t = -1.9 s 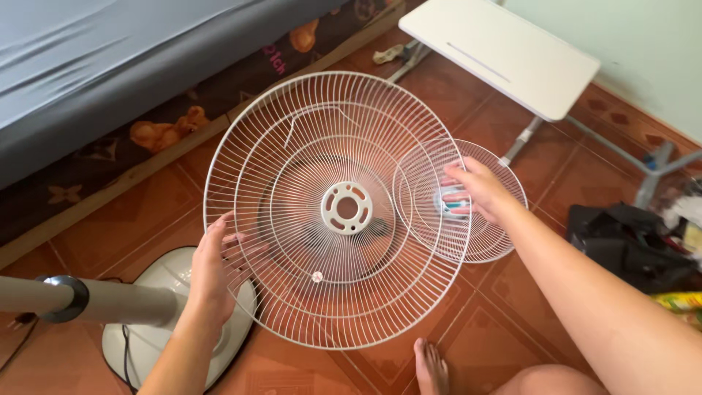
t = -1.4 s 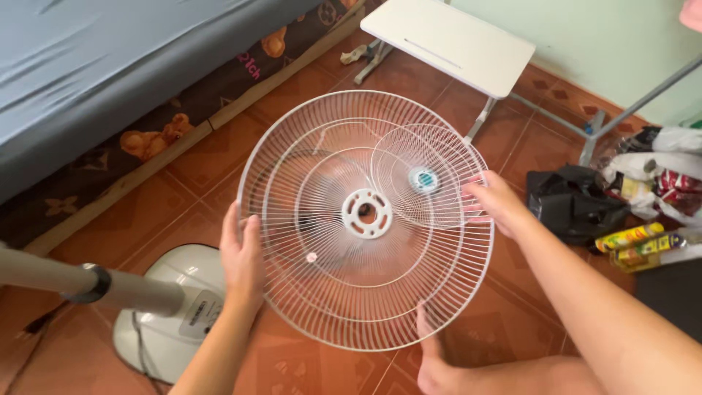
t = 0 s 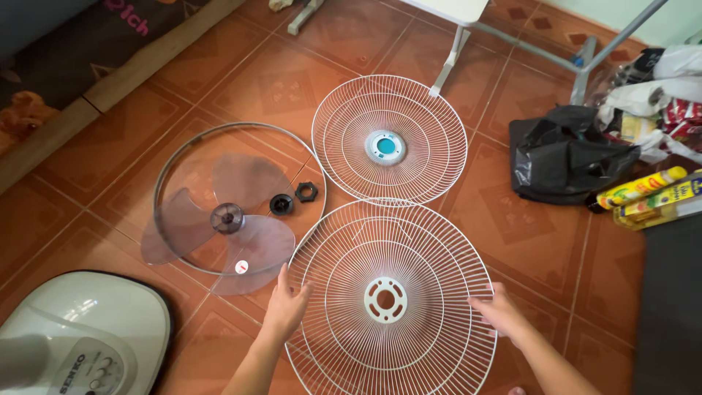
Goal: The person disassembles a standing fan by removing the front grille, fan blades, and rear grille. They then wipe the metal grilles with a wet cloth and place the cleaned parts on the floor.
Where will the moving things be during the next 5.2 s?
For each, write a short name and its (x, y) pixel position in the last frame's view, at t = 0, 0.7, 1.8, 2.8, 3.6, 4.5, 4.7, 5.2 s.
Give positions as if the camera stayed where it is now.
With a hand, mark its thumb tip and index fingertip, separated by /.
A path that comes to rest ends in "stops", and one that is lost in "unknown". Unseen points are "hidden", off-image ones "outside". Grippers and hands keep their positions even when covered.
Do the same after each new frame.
white wire rear fan grille: (386, 300) (390, 305) outside stops
grey standing fan body with motor and base: (33, 362) (33, 362) (33, 362) outside outside outside outside outside
left hand: (310, 285)/(281, 265) (318, 294)/(286, 270) (279, 342)/(275, 297) unknown
right hand: (469, 298)/(487, 286) (455, 293)/(469, 275) (351, 327)/(344, 294) unknown

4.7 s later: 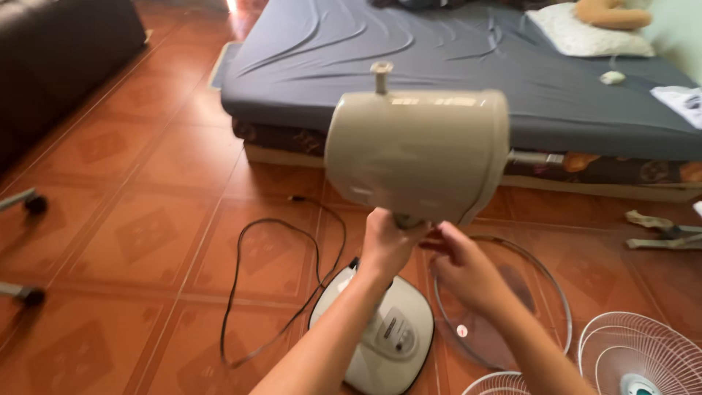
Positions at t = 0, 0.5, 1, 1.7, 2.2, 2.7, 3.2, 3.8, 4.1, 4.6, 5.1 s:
grey standing fan body with motor and base: (395, 236) (389, 223) (373, 223) (373, 215) (398, 220) (443, 242) (440, 262) (384, 229) (396, 236) (369, 250) (309, 257)
black power cord: (252, 224) (252, 224) (252, 224) (252, 224) (252, 224) (252, 224) (252, 224) (252, 224) (252, 224) (252, 224) (421, 292)
black height-adjustment knob: (354, 263) (354, 263) (354, 263) (354, 286) (507, 362) stops
left hand: (427, 223)/(426, 210) (444, 234)/(417, 200) (337, 287)/(336, 276) (357, 271)/(355, 274) (443, 250)/(413, 238) (491, 256)/(487, 250) (491, 301)/(489, 291) (456, 277)/(434, 265) (464, 284)/(447, 258) (441, 309)/(432, 299) (449, 311)/(426, 274)
right hand: (435, 260)/(418, 228) (433, 251)/(416, 216) (385, 241)/(385, 223) (394, 238)/(397, 233) (419, 231)/(422, 231) (471, 249)/(485, 220) (505, 293)/(486, 255) (438, 271)/(436, 247) (440, 285)/(446, 244) (435, 275)/(425, 269) (463, 354)/(449, 340)

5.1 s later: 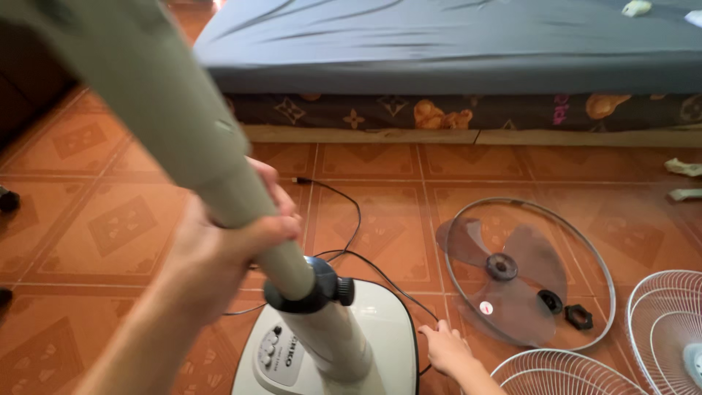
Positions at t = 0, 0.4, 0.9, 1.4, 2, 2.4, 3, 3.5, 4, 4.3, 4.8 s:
grey standing fan body with motor and base: (247, 208) (238, 232) (236, 239) (212, 270) (242, 242) (274, 244) (291, 222) (295, 220) (298, 217) stops
black power cord: (356, 255) (387, 243) (381, 218) (382, 226) (357, 228) stops
black height-adjustment knob: (346, 291) (346, 291) (346, 291) (346, 291) (346, 291) (346, 291) (307, 287) (299, 273) (292, 273) (271, 280) (298, 280)
left hand: (285, 228)/(269, 182) (277, 244)/(259, 208) (277, 254)/(260, 218) (272, 299)/(261, 256) (284, 262)/(272, 233) (305, 260)/(298, 257) (321, 240)/(308, 231) (319, 242)/(307, 234) (321, 241)/(310, 239) stops
right hand: (434, 349)/(422, 332) (446, 263)/(451, 232) (438, 289)/(430, 275) (406, 318)/(398, 312) (398, 314)/(394, 309) (380, 303)/(363, 298) (332, 240)/(337, 275) (332, 242)/(341, 271) (340, 243)/(339, 266) (336, 249)/(330, 262) (335, 244)/(346, 271)

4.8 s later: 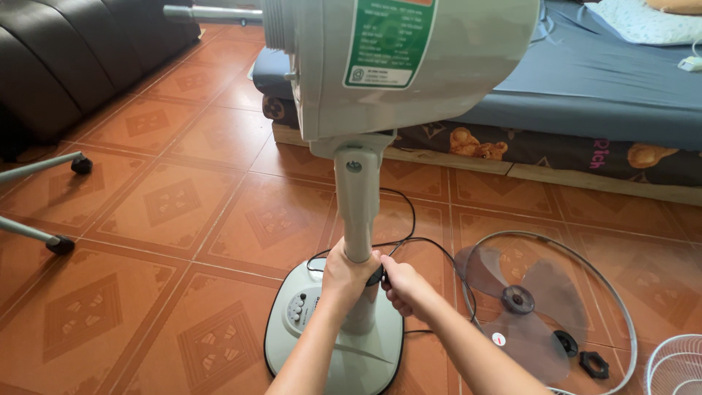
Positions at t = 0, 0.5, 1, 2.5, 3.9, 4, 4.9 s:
right hand: (384, 255)/(393, 285) (389, 264)/(384, 275) (388, 279)/(387, 268) (390, 284)/(390, 268) (390, 275)/(393, 270) (397, 258)/(389, 280) (395, 263)/(387, 291)

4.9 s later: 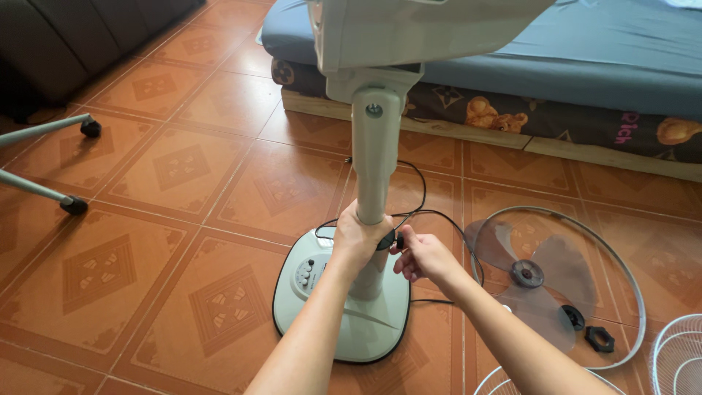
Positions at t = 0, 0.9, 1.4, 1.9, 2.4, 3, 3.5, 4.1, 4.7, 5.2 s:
left hand: (391, 219)/(381, 217) (393, 219)/(383, 218) (396, 219)/(385, 219) (396, 219)/(387, 219) (396, 218)/(387, 218) (396, 218)/(387, 218) (394, 221)/(386, 219) (388, 225)/(375, 179) (384, 166)/(382, 144) (388, 136)/(380, 135)
right hand: (404, 226)/(394, 253) (402, 234)/(400, 244) (402, 232)/(397, 240) (405, 227)/(408, 217) (407, 238)/(405, 238) (408, 240)/(406, 237) (402, 192)/(401, 152) (367, 174)/(370, 149) (375, 174)/(370, 151) (400, 215)/(413, 164)

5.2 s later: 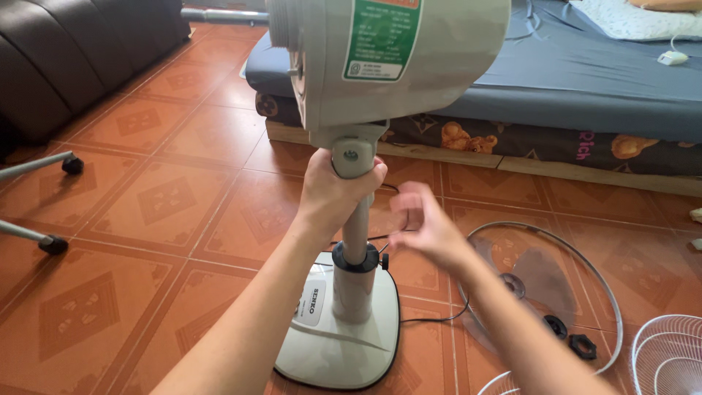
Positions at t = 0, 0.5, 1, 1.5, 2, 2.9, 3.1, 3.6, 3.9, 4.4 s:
grey standing fan body with motor and base: (354, 219) (359, 219) (364, 220) (367, 219) (362, 222) (366, 221) (367, 223) (362, 221) (366, 224) (370, 223)
black height-adjustment knob: (385, 261) (385, 261) (385, 261) (385, 261) (385, 261) (385, 261) (385, 261) (385, 261) (399, 263) (405, 262)
left hand: (380, 168)/(372, 167) (390, 170)/(380, 166) (396, 175)/(390, 172) (397, 167)/(383, 157) (393, 177)/(384, 171) (398, 171)/(382, 155) (397, 174)/(382, 160) (388, 177)/(378, 175) (393, 175)/(383, 174) (398, 173)/(388, 174)
right hand: (393, 241)/(402, 193) (344, 293)/(360, 267) (347, 292)/(361, 267) (348, 289)/(364, 266) (348, 293)/(364, 265) (344, 228)/(350, 193) (343, 233)/(348, 199) (395, 250)/(393, 254) (390, 249)/(388, 270) (398, 254)/(397, 257)

